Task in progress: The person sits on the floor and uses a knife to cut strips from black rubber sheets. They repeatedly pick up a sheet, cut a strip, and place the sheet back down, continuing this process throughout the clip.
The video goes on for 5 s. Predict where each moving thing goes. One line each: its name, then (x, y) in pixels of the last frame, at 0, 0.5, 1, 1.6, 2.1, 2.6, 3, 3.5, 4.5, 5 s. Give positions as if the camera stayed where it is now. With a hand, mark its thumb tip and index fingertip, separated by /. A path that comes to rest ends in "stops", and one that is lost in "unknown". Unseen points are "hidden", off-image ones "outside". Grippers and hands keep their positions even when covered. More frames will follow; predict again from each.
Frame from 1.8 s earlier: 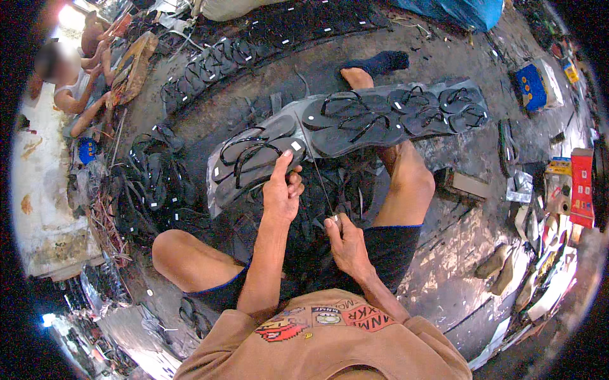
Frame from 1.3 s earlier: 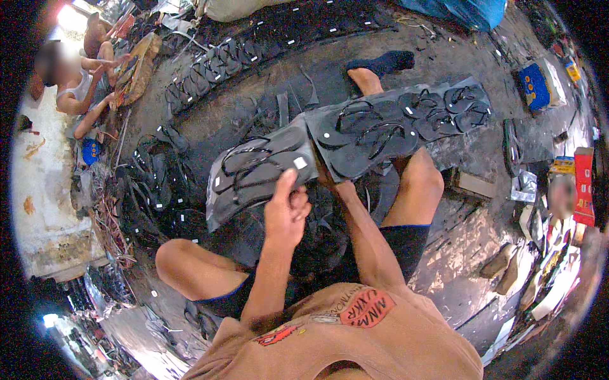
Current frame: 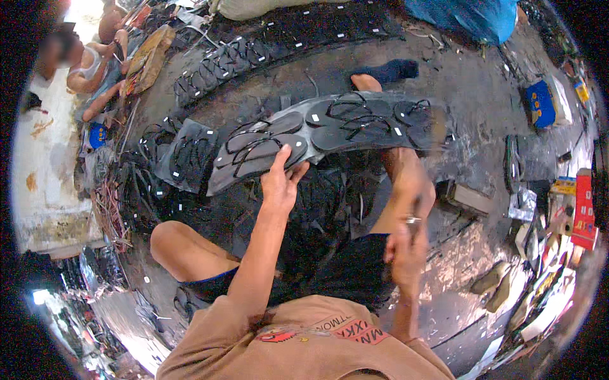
long knife with wooden handle: (416, 204) (326, 183) (401, 212) (478, 243) (457, 177) (346, 165) (332, 133) (395, 163) (482, 215) (480, 241)
rubber sheet with pair of flip-flops: (187, 154) (187, 154) (187, 154) hidden hidden hidden hidden hidden (187, 153) (257, 106)
rubber sheet with pair of flip-flops: (262, 147) (262, 157) (277, 162) (193, 133) (193, 133) (193, 133) (193, 133) (193, 133) (199, 129) hidden
rubber sheet with pair of flip-flops: (352, 122) (351, 123) (369, 126) (362, 133) (304, 120) (284, 131) (280, 135) (290, 145) (210, 112) (290, 47)
black flip-flop with round sticker: (419, 110) (421, 108) (439, 109) (425, 104) (393, 102) (377, 109) (372, 104) (399, 106) stops
black flip-flop with rectangular sticker: (422, 135) (429, 132) (447, 133) (433, 127) (398, 126) (383, 135) (378, 129) (387, 119) stops
left hand: (287, 145)/(291, 147) (291, 155)/(297, 158) (312, 163)/(311, 161) (327, 187)/(327, 186) (322, 122)/(323, 121) (307, 139)/(299, 133) (303, 143)/(298, 137) (318, 163)/(314, 154) (198, 143)/(191, 164) (321, 101)/(324, 106)
right hand: (402, 225)/(397, 227) (325, 203)/(332, 214) (327, 179)/(333, 175) (493, 239)/(475, 245) (431, 206)/(422, 212) (342, 199)/(343, 204) (336, 162)/(341, 178) (341, 133)/(335, 133) (464, 228)/(457, 234) (459, 246)/(450, 251)

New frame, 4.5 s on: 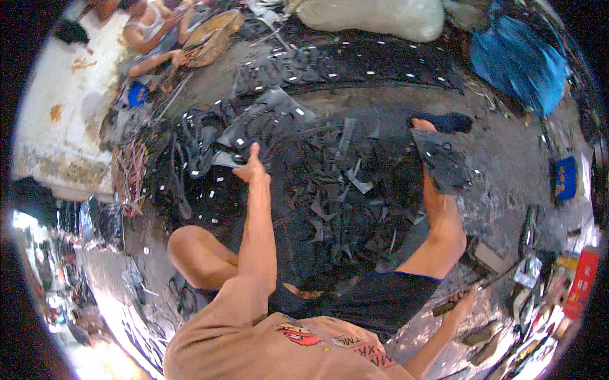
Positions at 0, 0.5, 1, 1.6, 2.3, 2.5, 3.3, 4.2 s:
long knife with wooden handle: (495, 278) (486, 301) (519, 213) (417, 130) (358, 236) (354, 220) (320, 135) (414, 173)
rubber sheet with pair of flip-flops: (238, 147) (328, 128) (331, 131) (336, 136) stops
rubber sheet with pair of flip-flops: (274, 116) (375, 82) (369, 87) (362, 93) stops
black flip-flop with round sticker: (447, 157) (447, 157) (416, 128) (328, 175) (324, 188) (324, 189) (319, 194) (322, 263)
black flip-flop with rectangular sticker: (435, 168) (435, 168) (451, 160) (377, 172) (360, 178) (360, 179) (354, 190) hidden
left hand: (255, 143)/(239, 159) (392, 142)/(389, 147) (415, 177)/(417, 167) (347, 230)/(344, 214) (336, 196)/(337, 203) (337, 200)/(338, 205) (328, 211)/(328, 215) (321, 249)/(311, 224)
right hand: (477, 287)/(468, 291) (467, 302)/(457, 305) (492, 221)/(484, 216) (382, 183)/(385, 167) (357, 261)/(364, 266) (356, 244)/(366, 250) (333, 195)/(337, 194) (352, 247)/(365, 225)

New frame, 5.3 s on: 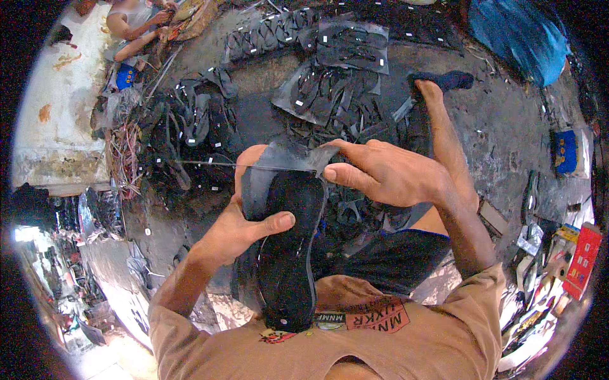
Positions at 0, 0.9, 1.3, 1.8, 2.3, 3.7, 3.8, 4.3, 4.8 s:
long knife with wooden handle: (262, 167) (336, 165) (309, 165) (318, 195) (312, 162) (329, 231) (311, 203) (317, 146) (362, 219)
black flip-flop with round sticker: (288, 242) (285, 155) (288, 170) (291, 172) (300, 177) (298, 263) (298, 263) (311, 244) (289, 180)
left hand: (292, 219)/(279, 185) (293, 164)/(301, 152) (313, 194)/(302, 178) (297, 176)/(291, 175) (307, 185)/(298, 181) (286, 209)/(288, 200) (292, 213)/(291, 203) (283, 199)/(269, 177) (317, 196)/(310, 177)
right hand: (333, 175)/(330, 150) (370, 236)/(382, 232) (359, 230)/(364, 215) (353, 263)/(359, 261) (346, 214)/(347, 199) (363, 279)/(368, 271) (357, 258)/(361, 248) (324, 169)/(318, 158) (385, 278)/(381, 269)

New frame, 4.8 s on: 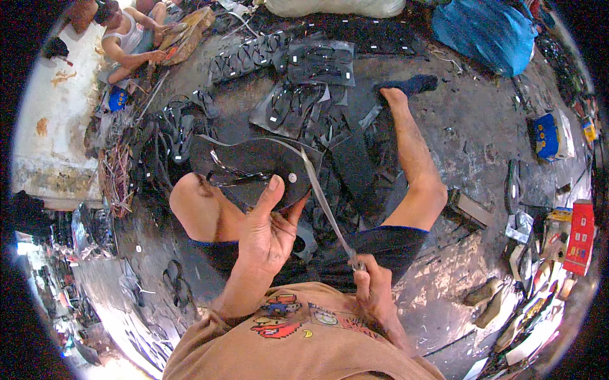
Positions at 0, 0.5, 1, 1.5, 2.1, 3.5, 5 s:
long knife with wooden handle: (329, 214) (285, 187) (408, 220) (489, 239) (455, 165) (257, 128) (267, 185)
black flip-flop with round sticker: (252, 171) (268, 199) (268, 205) hidden hidden hidden hidden
black flip-flop with rectangular sticker: (352, 169) (352, 169) (352, 169) (337, 158) (314, 142) (264, 168) (263, 244)
left hand: (275, 182)/(272, 169) (295, 244)/(282, 212) (291, 259)/(285, 228) (365, 169)/(333, 155) (333, 172)/(331, 156) (247, 174)/(275, 187) (265, 212)/(266, 195)
right hand: (356, 269)/(354, 262) (338, 230)/(342, 230) (309, 195)/(309, 199) (496, 241)/(479, 235) (438, 204)/(419, 203) (290, 157)/(307, 156) (311, 226)/(315, 220)

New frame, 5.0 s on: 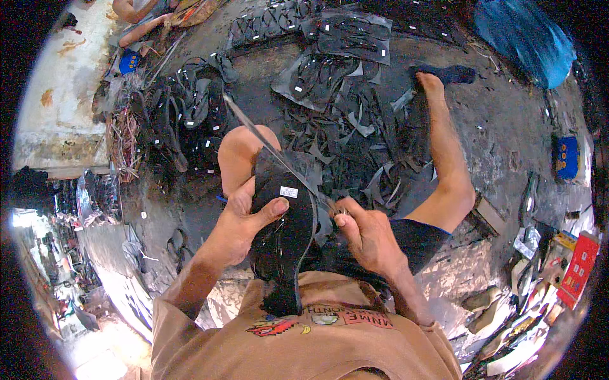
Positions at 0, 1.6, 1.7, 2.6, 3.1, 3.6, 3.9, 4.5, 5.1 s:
long knife with wooden handle: (290, 166) (327, 109) (327, 107) (379, 188) (321, 153) (295, 152) (318, 172) (375, 224) (297, 171)
black flip-flop with rectangular sticker: (284, 237) (299, 247) (300, 244) (310, 147) (296, 172) (294, 184) (302, 193) (283, 233) (282, 240)
left hand: (289, 202)/(290, 180) (303, 206)/(303, 190) (309, 200)/(306, 181) (341, 159)/(335, 143) (320, 202)/(312, 181) (309, 221)/(308, 198) (316, 208)/(319, 187) (276, 167)/(297, 172) (286, 186)/(285, 172)
right hand: (335, 218)/(340, 210) (333, 184)/(334, 188) (336, 170)/(335, 177) (389, 250)/(388, 247) (354, 233)/(354, 208) (338, 207)/(341, 197) (338, 131)/(332, 133) (374, 226)/(364, 212) (352, 215)/(355, 205)

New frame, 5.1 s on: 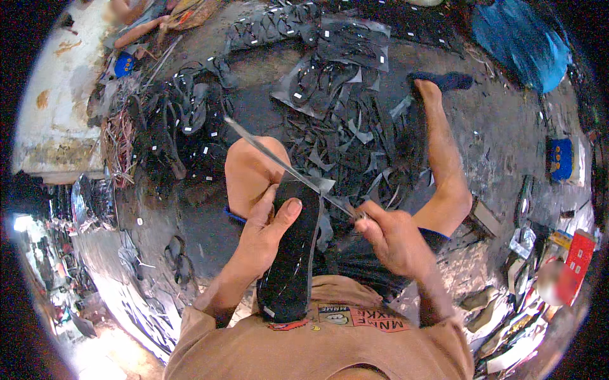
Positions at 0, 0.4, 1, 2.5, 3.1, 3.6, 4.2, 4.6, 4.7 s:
long knife with wooden handle: (304, 180) (262, 162) (358, 206) (499, 198) (433, 55) (435, 153) (352, 171) (342, 147) (338, 145)
rubber sheet with pair of flip-flops: (317, 83) (317, 83) (317, 83) (326, 79) (350, 127) (335, 155) (338, 151) stops
black flip-flop with rectangular sticker: (290, 249) (284, 243) (295, 162) hidden hidden hidden hidden hidden hidden
left hand: (296, 197)/(293, 182) (280, 190)/(289, 173) (312, 173)/(312, 158) (298, 76)/(296, 80) (333, 204)/(322, 178) (335, 166)/(336, 168) (344, 167)/(346, 184) (345, 168)/(342, 183) (343, 167)/(341, 181)
right hand: (359, 223)/(360, 214) (345, 192)/(325, 153) (376, 257)/(381, 250) (474, 214)/(467, 209) (387, 141)/(384, 133) (418, 171)/(413, 171) (360, 211)/(368, 218) (353, 186)/(360, 189) (353, 185)/(356, 184)

